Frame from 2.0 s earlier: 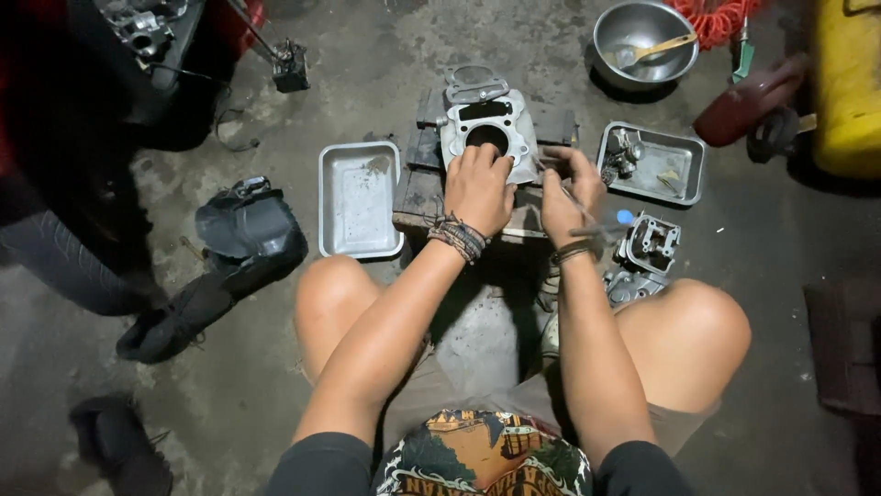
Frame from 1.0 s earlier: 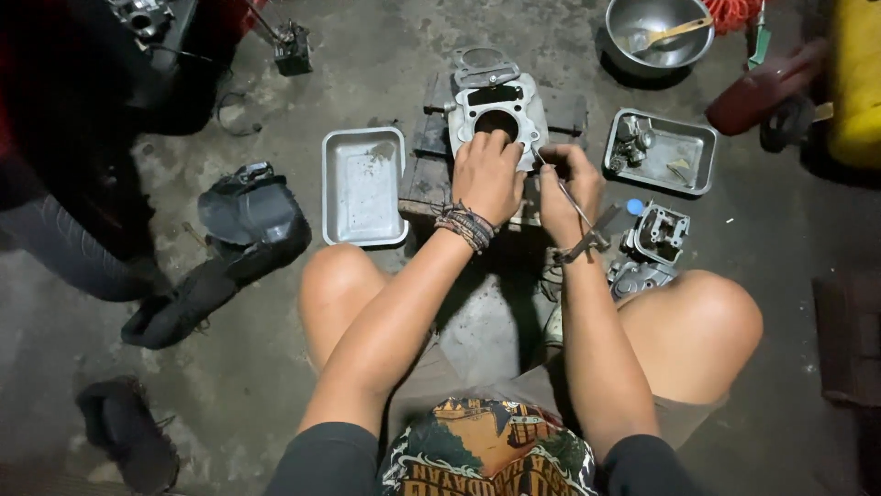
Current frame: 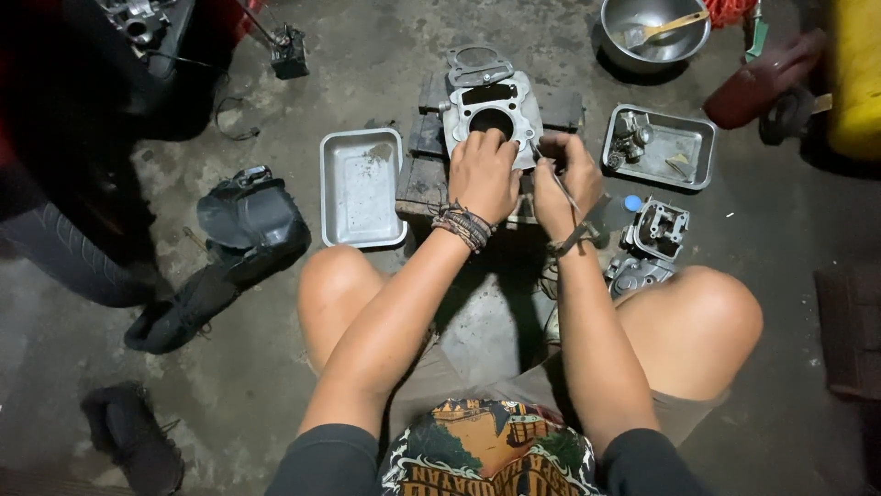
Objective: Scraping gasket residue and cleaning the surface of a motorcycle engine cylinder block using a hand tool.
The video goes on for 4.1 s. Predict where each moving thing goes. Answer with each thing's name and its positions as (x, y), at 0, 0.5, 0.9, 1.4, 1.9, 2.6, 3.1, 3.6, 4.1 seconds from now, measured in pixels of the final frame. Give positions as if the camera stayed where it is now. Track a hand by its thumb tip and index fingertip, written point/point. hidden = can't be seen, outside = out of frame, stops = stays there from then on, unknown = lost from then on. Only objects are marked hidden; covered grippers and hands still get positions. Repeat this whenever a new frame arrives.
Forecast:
T-handle metal scraper tool: (566, 196) (559, 197) (555, 190) (556, 193) (561, 191) (577, 188) (585, 171) (601, 151) (606, 144)
right hand: (544, 162)/(544, 142) (540, 167)/(538, 150) (541, 163)/(544, 145) (542, 167)/(544, 147) (545, 161)/(547, 142) (553, 153)/(544, 140) (560, 152)/(546, 140) (562, 146)/(546, 139) (562, 138)/(550, 133)

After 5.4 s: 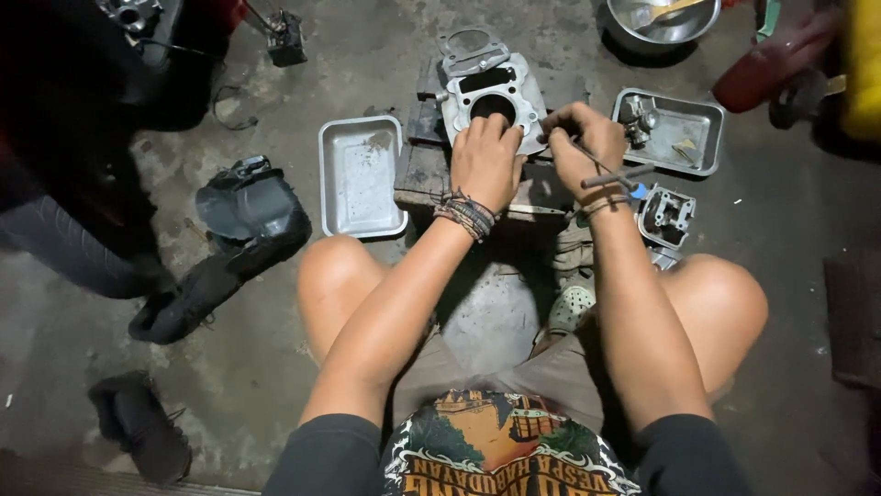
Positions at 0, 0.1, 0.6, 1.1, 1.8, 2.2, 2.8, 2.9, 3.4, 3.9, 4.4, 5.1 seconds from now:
T-handle metal scraper tool: (595, 160) (600, 151) (594, 159) (589, 175) (600, 168) (595, 170) (585, 173) (586, 172) (584, 173) (589, 171) (587, 170) (586, 178)
right hand: (563, 136)/(545, 126) (563, 134)/(551, 123) (563, 135)/(549, 122) (557, 143)/(551, 129) (563, 140)/(554, 125) (555, 145)/(547, 130) (554, 143)/(548, 122) (552, 146)/(545, 121) (557, 146)/(551, 124) (553, 147)/(546, 124) stops

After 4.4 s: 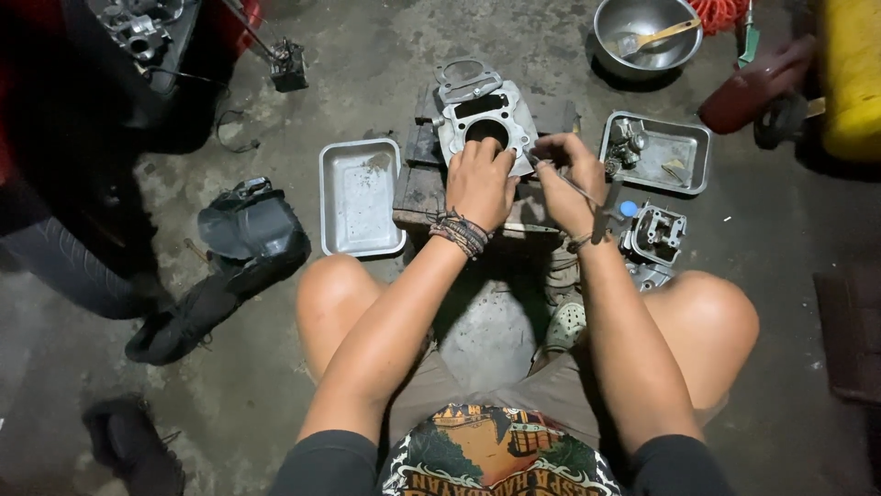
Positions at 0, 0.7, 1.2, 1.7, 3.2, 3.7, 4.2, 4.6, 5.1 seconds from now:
T-handle metal scraper tool: (578, 189) (577, 196) (578, 191) (575, 194) (572, 198) (574, 198) (589, 185) (580, 189) (591, 167)

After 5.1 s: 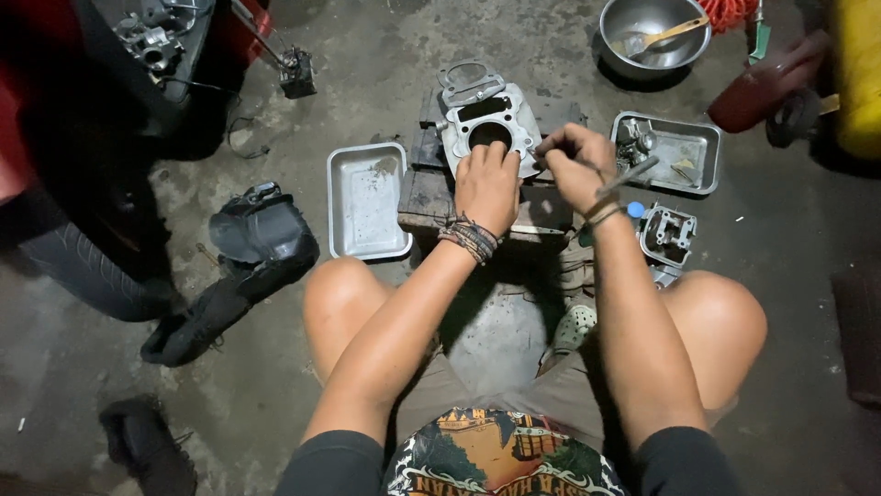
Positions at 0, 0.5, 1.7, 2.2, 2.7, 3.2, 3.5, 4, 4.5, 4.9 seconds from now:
T-handle metal scraper tool: (595, 168) (606, 146) (592, 161) (590, 167) (595, 168) (591, 183) stops

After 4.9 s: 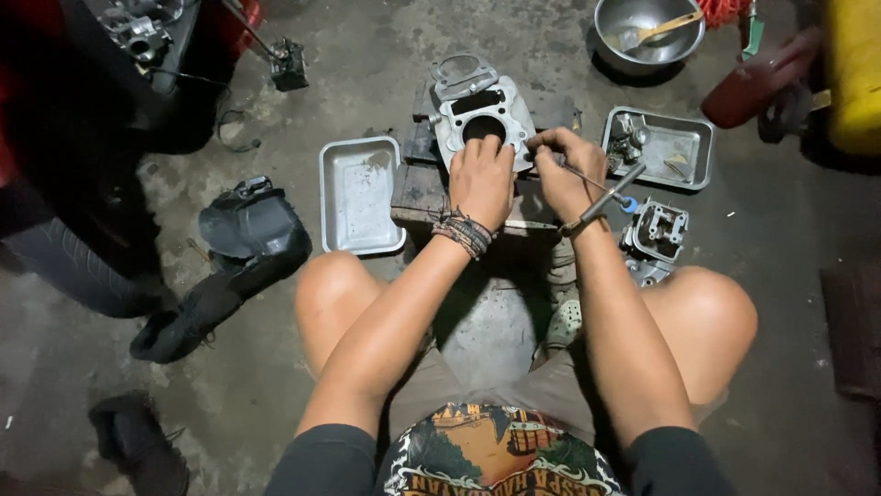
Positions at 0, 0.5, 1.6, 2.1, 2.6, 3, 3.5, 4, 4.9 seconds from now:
T-handle metal scraper tool: (586, 180) (585, 181) (572, 196) (581, 185) (580, 183) (582, 182) (588, 174) stops

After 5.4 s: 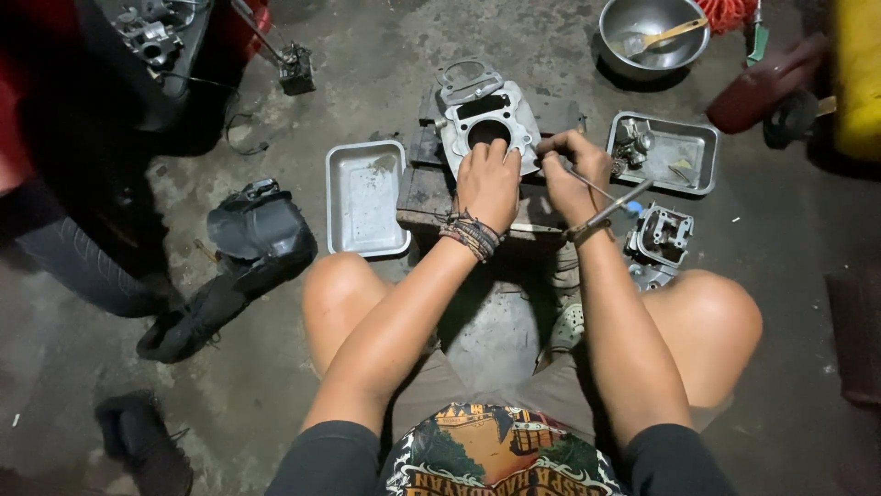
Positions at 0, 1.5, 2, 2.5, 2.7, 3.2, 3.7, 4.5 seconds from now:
T-handle metal scraper tool: (591, 185) (584, 192) (595, 188) (577, 204) (566, 210) (566, 210) (660, 214) hidden
silver engine cylinder block: (489, 128) (489, 129) (495, 132) (492, 132) (489, 129) (490, 130) (507, 134) (482, 132)
thin metal blade tool: (531, 227) (531, 227) (531, 227) (531, 227) (531, 227) (531, 227) (531, 227) (590, 196)
left hand: (516, 180)/(513, 158) (519, 194)/(515, 150) (485, 141)/(486, 130) (461, 157)/(452, 150) (468, 163)/(452, 158) (473, 167)/(452, 159) (527, 187)/(525, 165) (575, 205)/(579, 188)
right hand: (554, 155)/(540, 148) (549, 160)/(537, 151) (555, 158)/(543, 151) (541, 163)/(532, 160) (532, 170)/(523, 165) (529, 169)/(519, 165) (635, 187)/(616, 171) (564, 267)/(561, 267)

